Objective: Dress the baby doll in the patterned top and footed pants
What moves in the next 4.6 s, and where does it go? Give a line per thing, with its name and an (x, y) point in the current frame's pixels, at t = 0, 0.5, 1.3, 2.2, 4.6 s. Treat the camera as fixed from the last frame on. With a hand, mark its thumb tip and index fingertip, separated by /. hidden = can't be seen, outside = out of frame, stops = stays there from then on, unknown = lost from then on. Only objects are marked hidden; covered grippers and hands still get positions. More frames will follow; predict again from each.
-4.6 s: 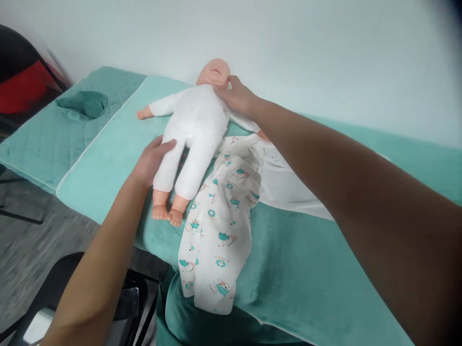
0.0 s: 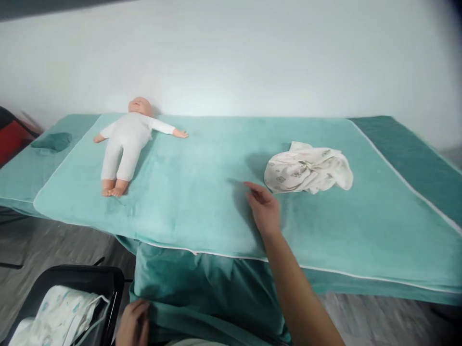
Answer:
patterned long-sleeved baby top: (309, 169) (309, 169) (309, 169) (309, 169) (188, 197)
left hand: (145, 319)/(154, 307) (233, 189)/(235, 187) (247, 189)/(248, 195) (203, 162)/(201, 180) (187, 183)/(195, 181)
right hand: (245, 193)/(245, 185) (252, 191)/(259, 183) (254, 188)/(252, 186) (319, 159)/(315, 175) (205, 171)/(200, 175)

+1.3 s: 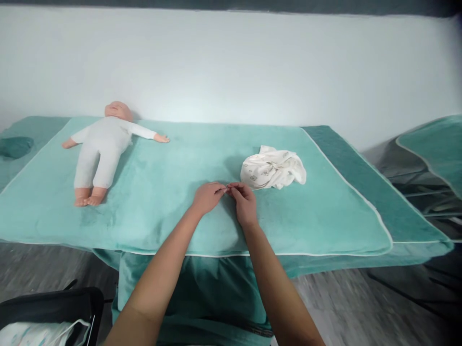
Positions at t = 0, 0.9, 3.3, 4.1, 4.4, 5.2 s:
patterned long-sleeved baby top: (274, 168) (274, 168) (178, 198) (177, 208) (172, 213) (186, 211)
left hand: (227, 189)/(228, 195) (186, 166)/(185, 183) (171, 186)/(179, 184) (140, 209)/(145, 205) (152, 211)/(158, 208) (142, 212)/(146, 211)
right hand: (232, 188)/(231, 186) (281, 161)/(279, 174) (188, 174)/(184, 178) (210, 221)/(219, 228) (176, 217)/(173, 201) (256, 198)/(257, 205)

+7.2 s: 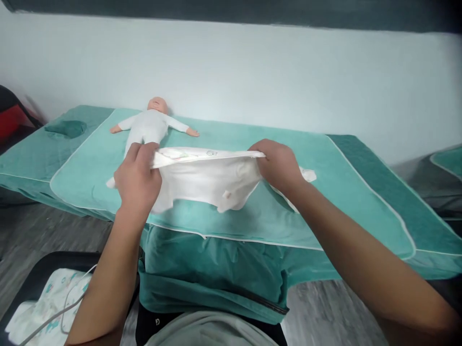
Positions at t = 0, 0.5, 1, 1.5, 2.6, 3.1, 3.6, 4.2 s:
baby doll in white bodysuit: (150, 128) (150, 128) (150, 128) (150, 128) (150, 128) (149, 128) (153, 132) (205, 143)
patterned long-sleeved baby top: (207, 179) (220, 178) (214, 174) (214, 163) (209, 163) stops
left hand: (148, 167)/(157, 146) (171, 148)/(174, 145) (201, 158)/(204, 156) (204, 146)/(201, 139) (203, 170)/(204, 166) (141, 151)/(135, 141) (137, 134)/(141, 130) (192, 155)/(185, 137)
right hand: (262, 157)/(249, 158) (265, 151)/(264, 150) (219, 159)/(220, 152) (219, 148)/(223, 140) (211, 169)/(215, 159) (168, 124)/(177, 121) (156, 111)/(162, 115) (206, 112)/(215, 110)

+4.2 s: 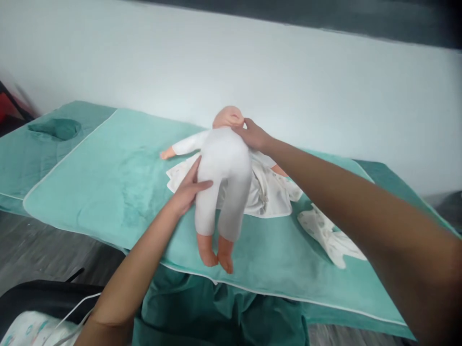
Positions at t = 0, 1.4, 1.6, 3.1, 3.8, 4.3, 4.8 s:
baby doll in white bodysuit: (224, 163) (239, 187) (240, 187) (239, 180) (226, 179) (229, 179) (220, 175)
patterned long-sleeved baby top: (261, 192) (206, 184) (209, 182) (279, 197) (270, 199) (280, 195) (260, 195)
left hand: (210, 182)/(201, 155) (198, 161)/(196, 160) (192, 159)/(192, 159) (215, 165)/(212, 167) (223, 151)/(223, 152) (233, 159)/(235, 161) (255, 170)/(259, 165)
right hand: (229, 126)/(237, 122) (214, 155)/(213, 153) (214, 156)/(216, 159) (267, 165)/(268, 164) (246, 169)/(248, 157) (255, 170)/(251, 160) (280, 167)/(278, 170)

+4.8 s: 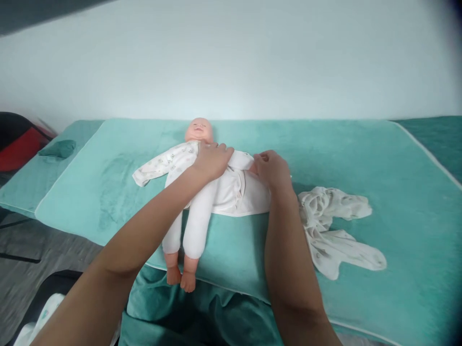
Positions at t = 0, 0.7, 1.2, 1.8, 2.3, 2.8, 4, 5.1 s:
baby doll in white bodysuit: (191, 173) (183, 165) (182, 163) (187, 182) stops
patterned long-sleeved baby top: (232, 190) (230, 190) (234, 179) (198, 170) (190, 174) (188, 174) (196, 173) (189, 172)
left hand: (224, 163)/(230, 157) (219, 149)/(229, 146) (221, 153)/(225, 144) (185, 140)/(188, 140) (158, 178)/(161, 172) (148, 167)/(151, 156) (139, 172)/(135, 162) (139, 166)/(144, 161)
right hand: (256, 156)/(257, 158) (247, 164)/(250, 168) (267, 138)/(253, 148) (209, 190)/(196, 175) (214, 165)/(214, 164) (204, 171)/(213, 180) (226, 167)/(228, 165) (202, 177)/(207, 178)

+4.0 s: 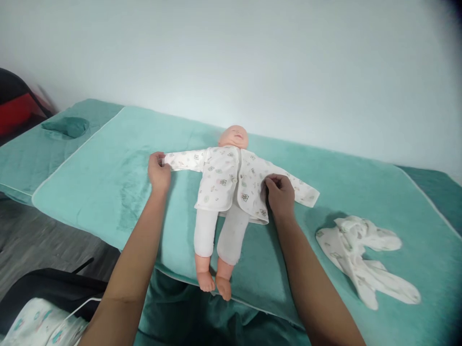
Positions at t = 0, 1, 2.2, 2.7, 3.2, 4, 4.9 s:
baby doll in white bodysuit: (228, 189) (228, 189) (228, 189) (228, 189) (228, 189) (228, 183) (236, 174)
patterned long-sleeved baby top: (232, 180) (230, 177) (234, 178) (232, 178) (231, 178) (231, 175) (239, 165)
left hand: (166, 167)/(164, 155) (168, 161)/(173, 157) (164, 167)/(169, 158) (204, 174)/(204, 173) (203, 170)/(204, 167) (213, 168)/(212, 161) (209, 165)/(207, 163)
right hand: (266, 179)/(267, 178) (252, 187)/(255, 188) (261, 210)/(256, 214) (252, 195)/(257, 190) (251, 196)/(257, 188) (246, 194)/(253, 176) (262, 183)/(260, 181)

